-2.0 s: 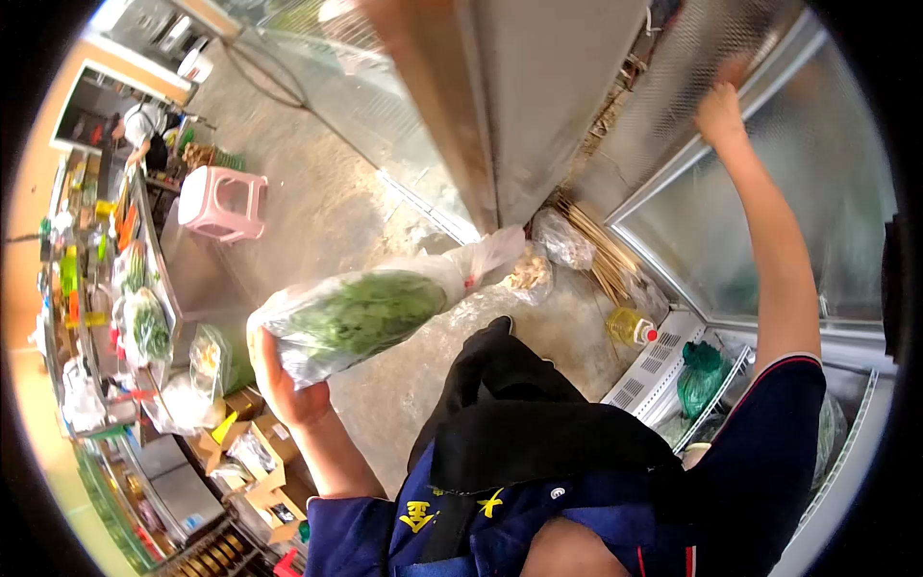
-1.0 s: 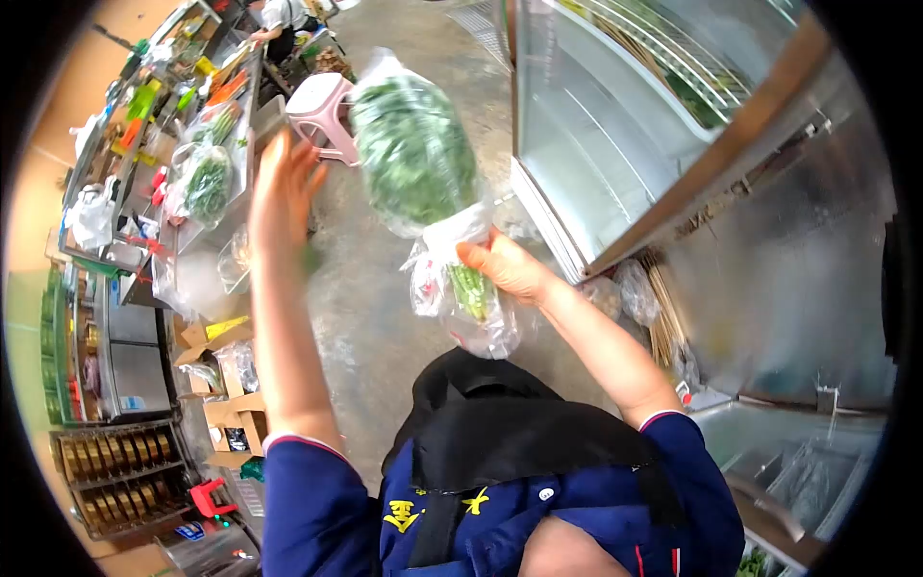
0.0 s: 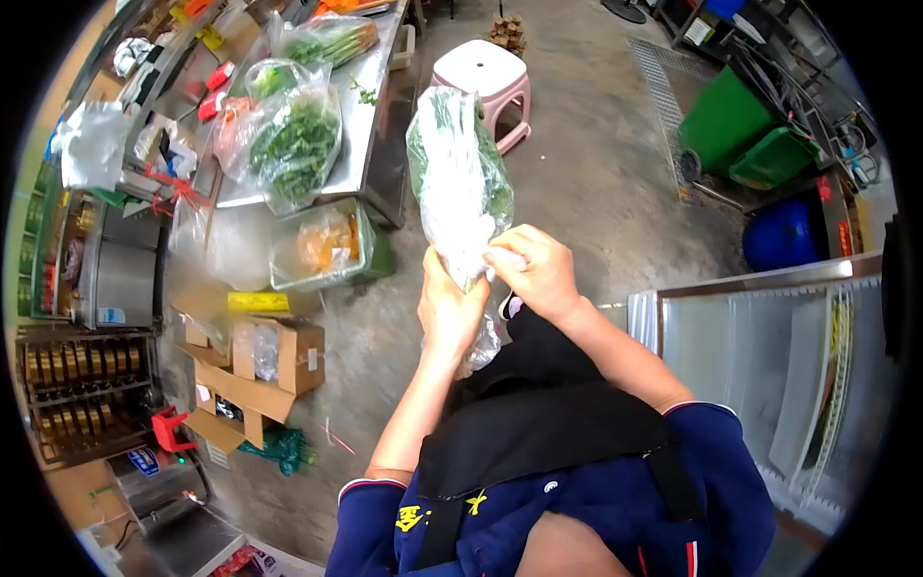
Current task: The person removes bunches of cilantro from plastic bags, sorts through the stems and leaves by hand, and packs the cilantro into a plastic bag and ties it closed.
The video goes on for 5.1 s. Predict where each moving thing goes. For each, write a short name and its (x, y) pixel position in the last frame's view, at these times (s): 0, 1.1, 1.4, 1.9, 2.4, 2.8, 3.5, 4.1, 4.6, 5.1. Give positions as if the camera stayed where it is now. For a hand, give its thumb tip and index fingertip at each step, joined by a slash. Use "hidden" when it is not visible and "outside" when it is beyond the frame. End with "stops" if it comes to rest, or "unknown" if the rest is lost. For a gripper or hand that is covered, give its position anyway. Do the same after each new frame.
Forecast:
clear plastic bag: (461, 209) outside outside outside outside outside (343, 29) (359, 49) (357, 30) (337, 43)
bunch of cilantro: (461, 195) outside outside outside outside outside outside stops
left hand: (480, 277)/(434, 247) (382, 9)/(377, 6) (375, 1)/outside outside/(371, 5) outside (350, 32)/(363, 29) (333, 33)/(344, 33) (339, 87)/(336, 91) (356, 46)/(343, 49) (277, 50)/(281, 58)
right hand: (495, 261)/(501, 242) outside outside outside outside outside (357, 15)/(367, 26) (393, 23)/(382, 28) outside/(364, 11) (381, 19)/(386, 18)

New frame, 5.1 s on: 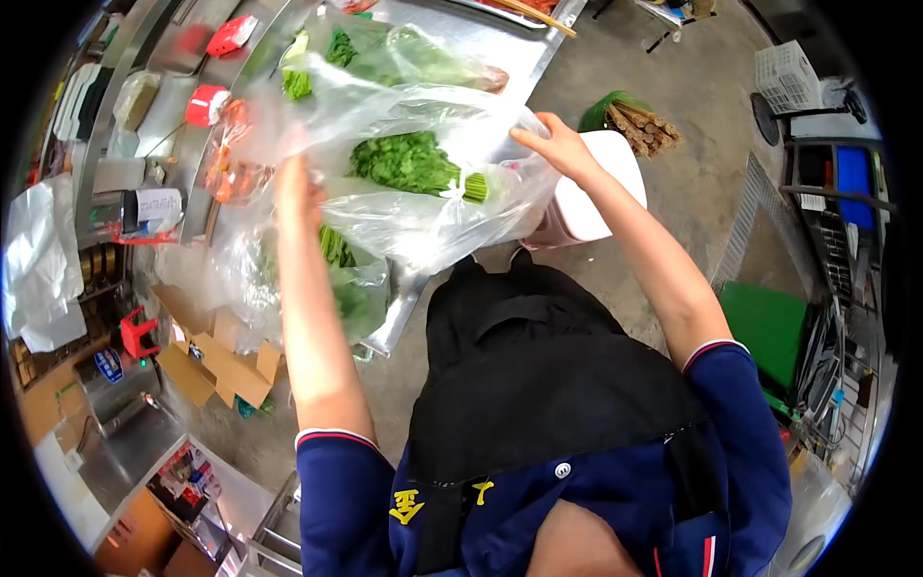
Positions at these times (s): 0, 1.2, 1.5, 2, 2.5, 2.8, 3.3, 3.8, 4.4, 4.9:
clear plastic bag: (425, 180) (436, 207) (442, 202) (441, 200) (441, 200) (459, 188) (473, 177) (463, 185) (470, 219) (447, 193)
bunch of cilantro: (421, 167) (448, 185) (452, 182) (449, 186) (446, 175) (469, 168) (488, 152) (456, 163) (457, 177) (446, 164)
left hand: (298, 140)/(308, 156) (446, 283)/(444, 270) (462, 246)/(454, 229) (462, 215)/(461, 212) (492, 234)/(465, 206) (429, 160)/(412, 145) (440, 167)/(423, 155) (484, 279)/(479, 247) (433, 138)/(409, 89) (293, 72)/(294, 58)
right hand: (528, 134)/(537, 121) (467, 186)/(463, 188) (471, 180)/(468, 184) (467, 186)/(460, 200) (448, 216)/(462, 178) (493, 206)/(480, 182) (555, 195)/(523, 195) (540, 200)/(493, 207) (478, 221)/(484, 186) (483, 217)/(486, 177)

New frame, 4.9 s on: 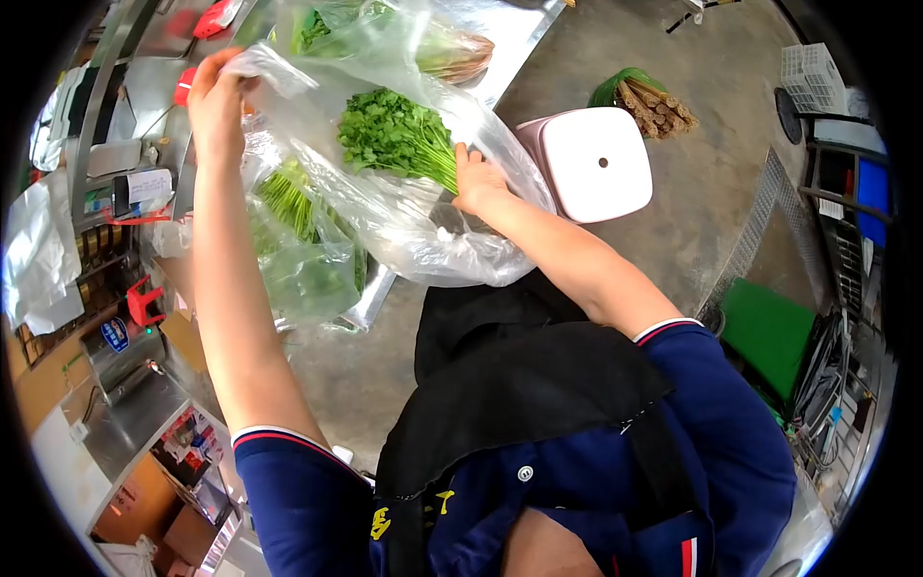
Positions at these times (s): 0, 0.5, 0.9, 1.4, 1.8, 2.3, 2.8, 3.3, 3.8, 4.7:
clear plastic bag: (404, 173) (430, 182) (589, 129) (808, 60) (729, 58) (623, 102) (427, 169) (194, 140) (277, 148) (277, 160)
bunch of cilantro: (407, 141) (454, 170) (542, 176) (688, 124) (501, 26) (491, 93) (488, 192) (186, 137) (277, 145) (276, 156)
left hand: (238, 64)/(241, 49) (171, 120)/(175, 109) (133, 22)/outside (572, 179)/(618, 188) (556, 92)/(557, 72) (524, 181)/(511, 143) (358, 234)/(352, 199) (177, 190)/(170, 173) (268, 206)/(269, 197) (344, 68)/(340, 67)
right hand: (461, 195)/(465, 153) (605, 271)/(591, 261) unknown

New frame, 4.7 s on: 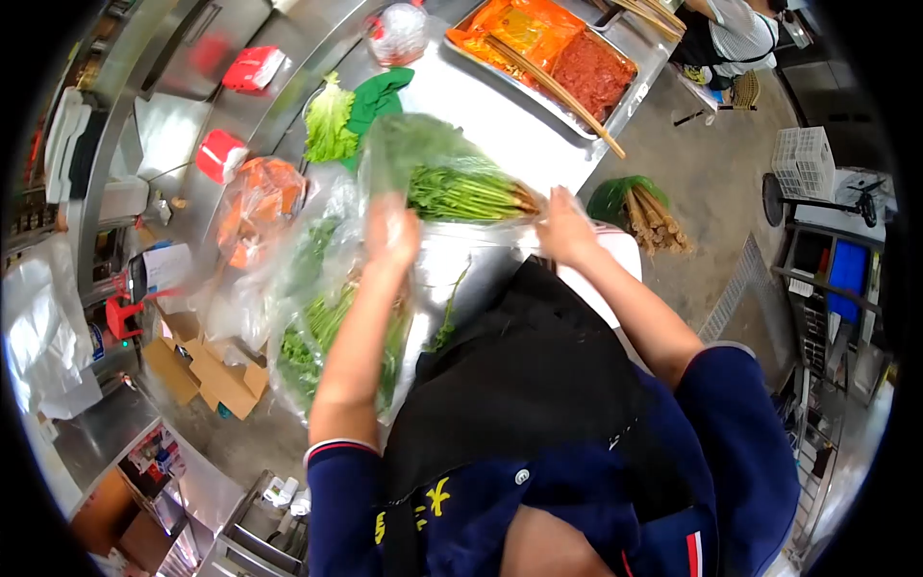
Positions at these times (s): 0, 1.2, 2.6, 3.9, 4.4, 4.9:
large clear bag of cilantro: (335, 339) (341, 346) (354, 339) stops
handful of cilantro stalks with roots: hidden hidden hidden (345, 359) (355, 368) (355, 375)
left hand: (408, 207)/(402, 201) (360, 373)/(357, 363) (376, 360)/(352, 344) (375, 360)/(375, 355) (373, 367)/(370, 360) (367, 360)/(377, 349)
right hand: (542, 216)/(553, 185) (338, 340)/(348, 330) (371, 300)/(359, 291) (379, 341)/(375, 329) (368, 334)/(375, 336) (400, 366)/(393, 358)

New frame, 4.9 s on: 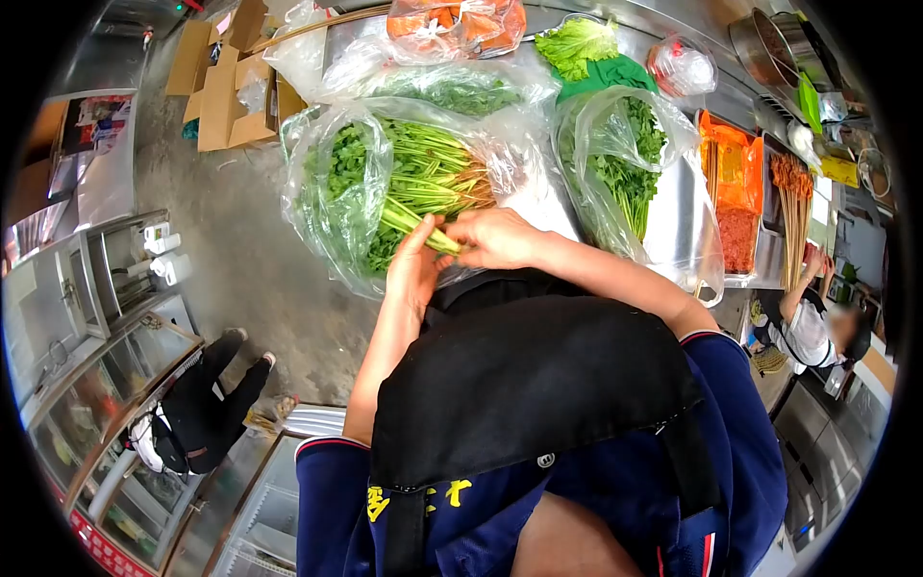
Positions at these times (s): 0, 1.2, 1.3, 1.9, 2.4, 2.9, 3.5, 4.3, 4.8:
handful of cilantro stalks with roots: (404, 221) (383, 245) (381, 243) (391, 236) (407, 189) (394, 236) (399, 227) (404, 191) (439, 116)
left hand: (429, 221)/(440, 221) (376, 224)/(382, 225) (373, 224)/(380, 223) (385, 224)/(392, 216) (404, 177)/(412, 169) (393, 227)/(401, 210) (400, 221)/(409, 203) (419, 210)/(427, 207) (297, 229)/(323, 230)
right hand: (460, 258)/(458, 245) (466, 176)/(472, 161) (466, 180)/(463, 159) (461, 209)/(456, 200) (463, 157)/(454, 132) (458, 216)/(455, 207) (460, 183)/(460, 173) (440, 204)/(429, 179) (518, 160)/(500, 181)

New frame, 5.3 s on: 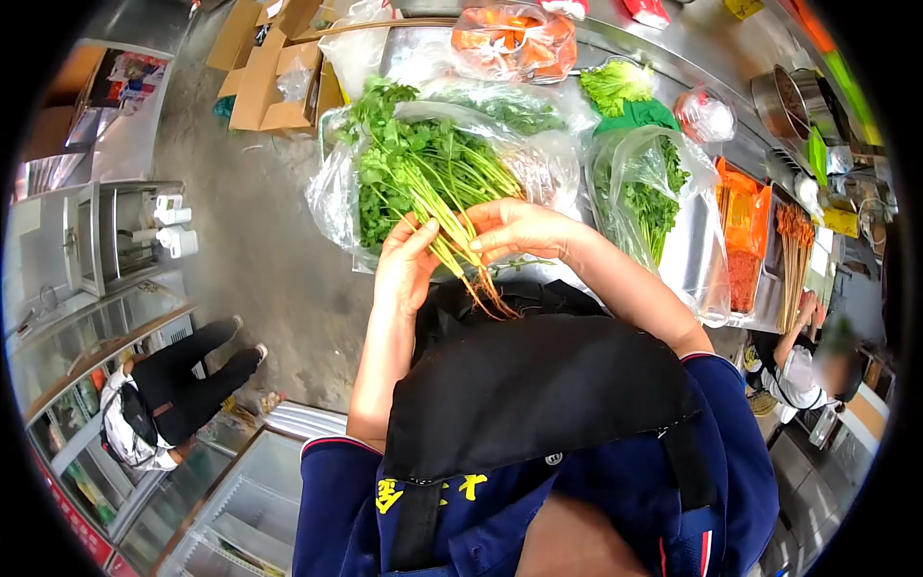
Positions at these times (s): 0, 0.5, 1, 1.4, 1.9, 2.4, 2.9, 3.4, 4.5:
handful of cilantro stalks with roots: (425, 195) (392, 216) (394, 217) (372, 236) (423, 242) (425, 232) (408, 234) (269, 269) (382, 247)
left hand: (432, 221)/(435, 211) (420, 241)/(424, 233) (418, 241)/(426, 236) (404, 237)/(406, 224) (446, 220)/(457, 213) (469, 225)/(464, 219) (445, 240)/(447, 225) (297, 309)/(334, 295) (421, 236)/(421, 221)
right hand: (471, 245)/(450, 231) (441, 257)/(436, 250) (443, 261)/(436, 253) (493, 198)/(498, 185) (496, 233)/(490, 207) (491, 234)/(483, 210) (526, 189)/(508, 177) (549, 159)/(533, 158) (493, 217)/(498, 187)

